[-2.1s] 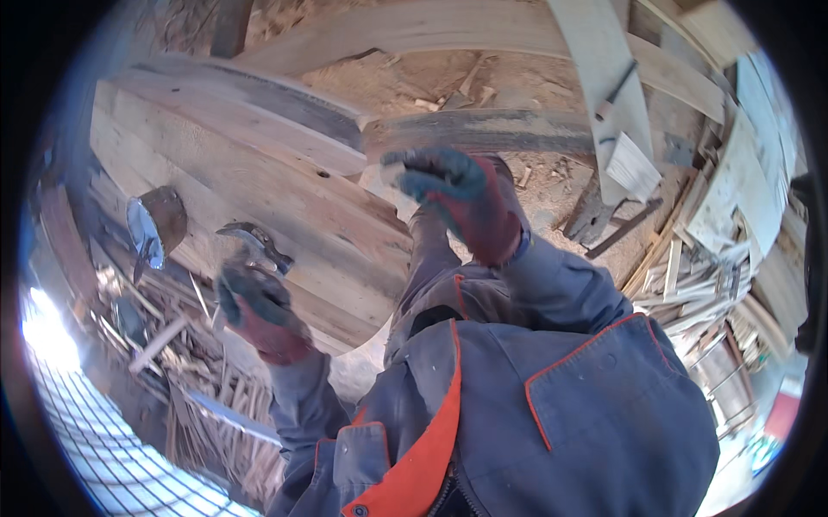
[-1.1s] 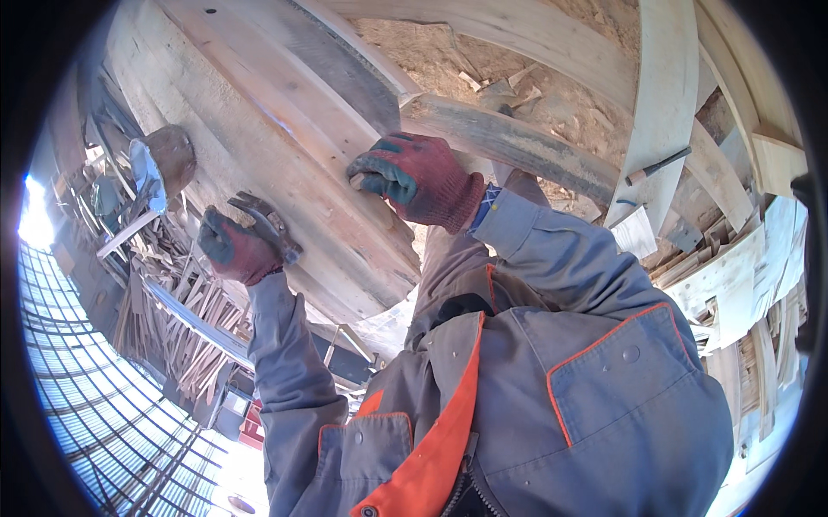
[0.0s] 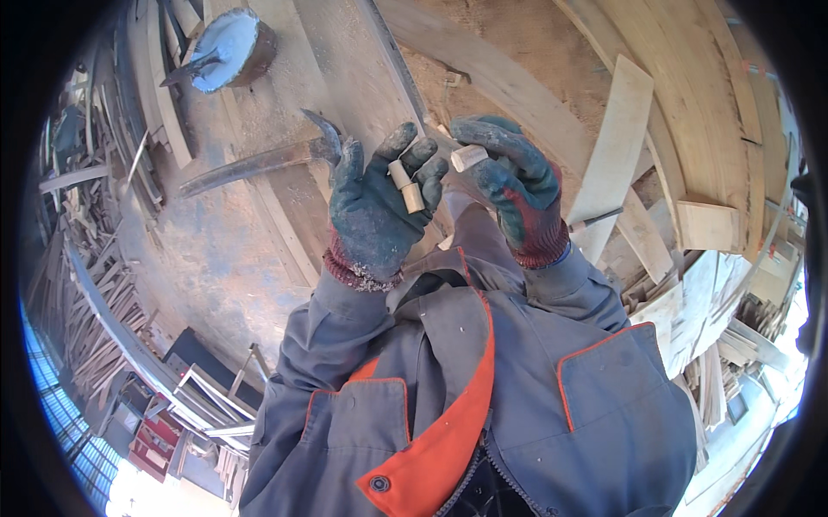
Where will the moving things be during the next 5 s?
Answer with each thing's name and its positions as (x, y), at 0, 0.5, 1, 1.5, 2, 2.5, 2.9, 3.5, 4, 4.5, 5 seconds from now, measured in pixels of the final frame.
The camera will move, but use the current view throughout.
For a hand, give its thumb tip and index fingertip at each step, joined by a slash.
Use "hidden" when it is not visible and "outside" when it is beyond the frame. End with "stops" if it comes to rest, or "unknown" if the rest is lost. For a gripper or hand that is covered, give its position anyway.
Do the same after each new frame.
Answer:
short wooden dowel: (468, 158) (421, 168) hidden hidden hidden hidden hidden hidden hidden hidden hidden
short wooden dowel: hidden hidden hidden (447, 184) (441, 167) (438, 156) (412, 146) (412, 145) (425, 143) (284, 8) (264, 19)
handful of short wooden dowels: (406, 186) (421, 201) (421, 202) (420, 204) hidden hidden hidden hidden hidden hidden hidden
left hand: (343, 147)/(400, 131) (348, 144)/(433, 129) (351, 148)/(446, 140) (384, 154)/(452, 159) (433, 192)/(449, 200) (386, 195)/(383, 185) (356, 193)/(354, 178) (361, 194)/(361, 179) (399, 185)/(396, 190) (387, 218)/(375, 201) (403, 225)/(386, 196)
right hand: (484, 174)/(469, 134) (437, 193)/(434, 141) (423, 203)/(412, 171) (453, 197)/(453, 171) (471, 213)/(462, 200) (442, 171)/(440, 159) (417, 152)/(415, 143) (423, 147)/(413, 140) (439, 142)/(432, 134) (307, 5)/outside (271, 33)/(274, 24)

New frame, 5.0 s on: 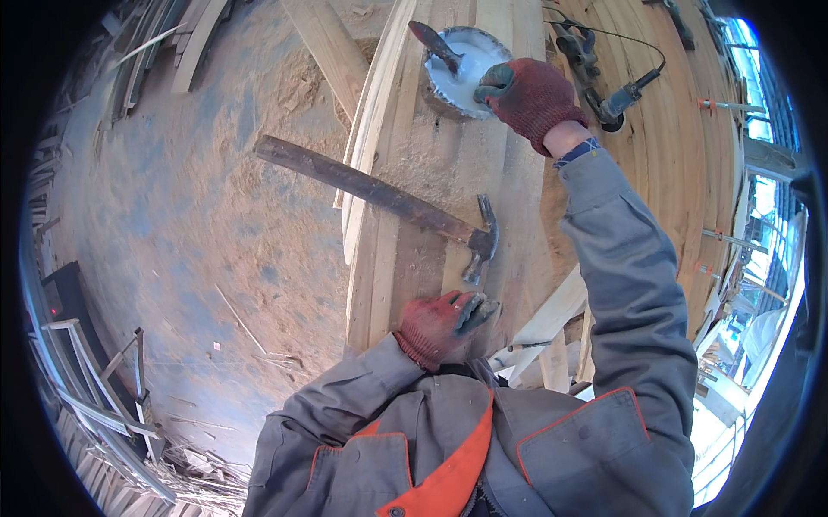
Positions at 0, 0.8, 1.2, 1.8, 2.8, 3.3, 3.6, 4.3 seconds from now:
short wooden dowel: (543, 104) (493, 77) (503, 74) (521, 70) (629, 222) (557, 276) (536, 277) (523, 270)
left hand: (477, 326)/(474, 297) (470, 315)/(467, 290) (476, 315)/(468, 288) (473, 313)/(467, 289) (454, 297)/(457, 285) (413, 280)/(421, 264) (406, 279)/(415, 261) (429, 275)/(426, 269)
right hand: (491, 94)/(494, 86) (504, 75)/(503, 71) (478, 82)/(485, 72) (531, 89)/(527, 69) (612, 227)/(620, 211) (530, 272)/(535, 258) (509, 272)/(513, 260) (500, 265)/(497, 255)

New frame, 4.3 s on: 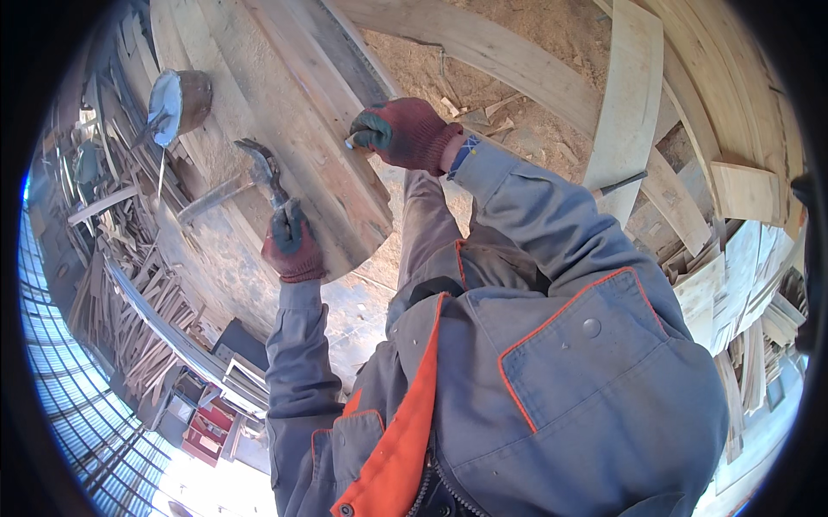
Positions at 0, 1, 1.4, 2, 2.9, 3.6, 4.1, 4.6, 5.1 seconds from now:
claw hammer with wooden handle: (226, 191) (239, 181) (264, 208) (485, 112) (437, 140) (428, 139) (413, 145) (491, 159) (510, 223)
left hand: (292, 209)/(293, 203) (239, 196)/(225, 177) (279, 225)/(267, 213) (276, 128)/(275, 116) (303, 141)/(294, 126) (301, 140)/(293, 128) (302, 139)/(291, 128) (294, 136)/(287, 124) (275, 149)/(283, 136)
right hand: (367, 142)/(358, 134) (452, 110)/(438, 106) (431, 165)/(417, 143) (472, 145)/(475, 114) (414, 152)/(426, 148) (408, 155)/(416, 154) (399, 164)/(412, 156) (482, 172)/(488, 167) (501, 227)/(509, 227)

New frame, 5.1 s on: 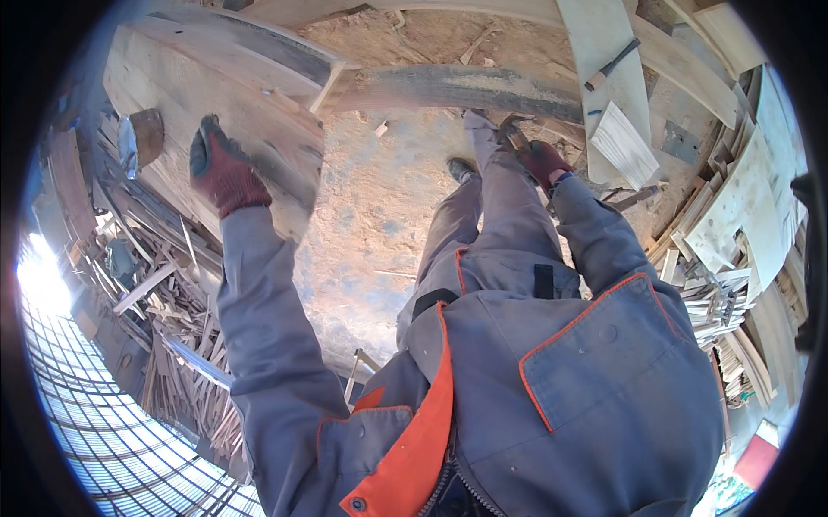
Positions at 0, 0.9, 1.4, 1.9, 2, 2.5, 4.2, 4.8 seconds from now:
claw hammer with wooden handle: (520, 142) (504, 88) (511, 97) stops
short wooden dowel: hidden (394, 218) (396, 182) (383, 147) (360, 139) (317, 136) hidden hidden
left hand: (205, 128)/(215, 118) (362, 196)/(392, 174) (351, 159)/(380, 136) (294, 235)/(301, 203) (248, 239)/(255, 217) (221, 221)/(230, 210) (221, 199)/(236, 187) (234, 203)/(247, 190)
right hand: (512, 151)/(524, 153) (514, 103)/(516, 90) (417, 201)/(399, 174) (395, 160)/(386, 139) (374, 151)/(363, 130) (322, 144)/(315, 128) (319, 134)/(313, 100) (339, 143)/(317, 131)

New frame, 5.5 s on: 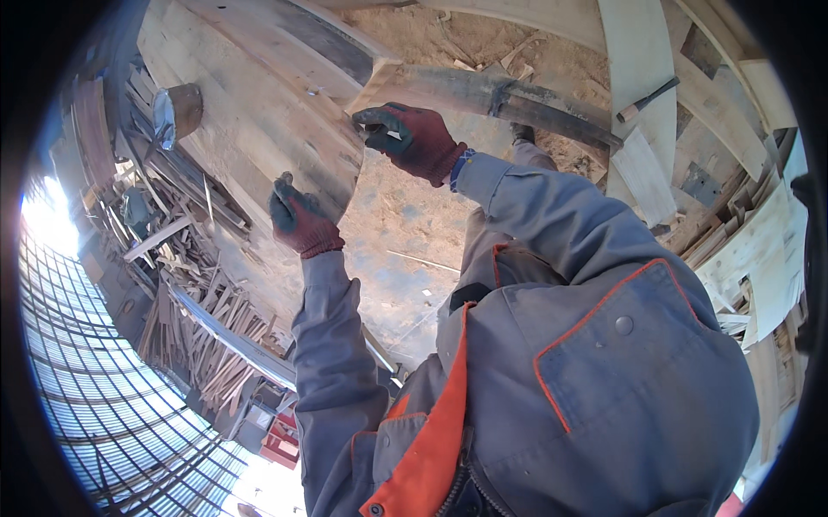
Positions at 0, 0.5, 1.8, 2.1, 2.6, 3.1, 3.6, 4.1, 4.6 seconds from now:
left hand: (279, 189)/(281, 177) (283, 179)/(286, 169) (331, 121)/(348, 104) (334, 113)/(341, 108) (328, 101)/(338, 97) (327, 98)/(339, 95) (328, 101)/(340, 97) (325, 105)/(339, 102) (283, 105)/(295, 87)
right hand: (367, 145)/(359, 119) (371, 138)/(370, 116) (357, 130)/(369, 127) (357, 128)/(367, 122) (359, 118)/(357, 128) (353, 120)/(351, 124) (351, 122)/(348, 126) (355, 121)/(352, 104) (350, 126)/(345, 108)

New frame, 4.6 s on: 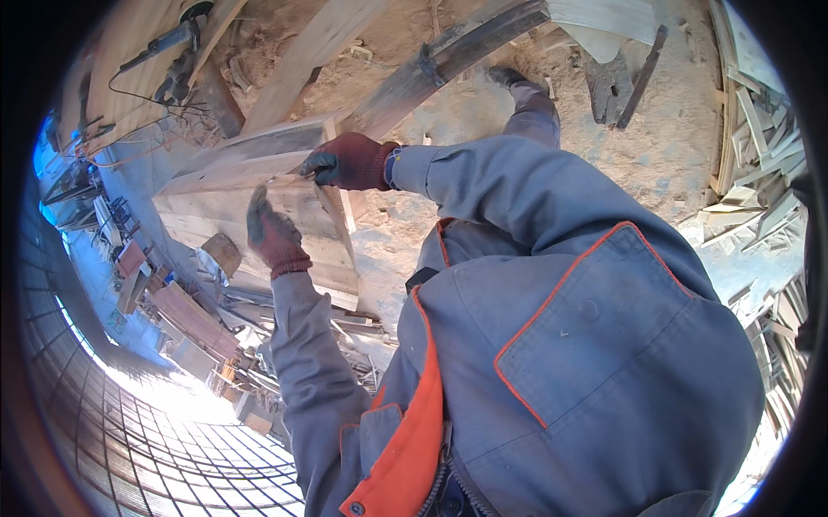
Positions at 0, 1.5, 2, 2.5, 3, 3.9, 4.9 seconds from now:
left hand: (264, 203)/(264, 187) (296, 189)/(283, 188) (291, 175)/(284, 168) (290, 175)/(281, 162) (287, 174)/(279, 160) (289, 179)/(278, 170) (287, 182)/(274, 176)
right hand: (319, 182)/(307, 173) (206, 254)/(200, 252) (218, 237)/(213, 232) (218, 234)/(208, 226) (218, 235)/(210, 227) (213, 248)/(204, 259) (193, 251)/(184, 251)

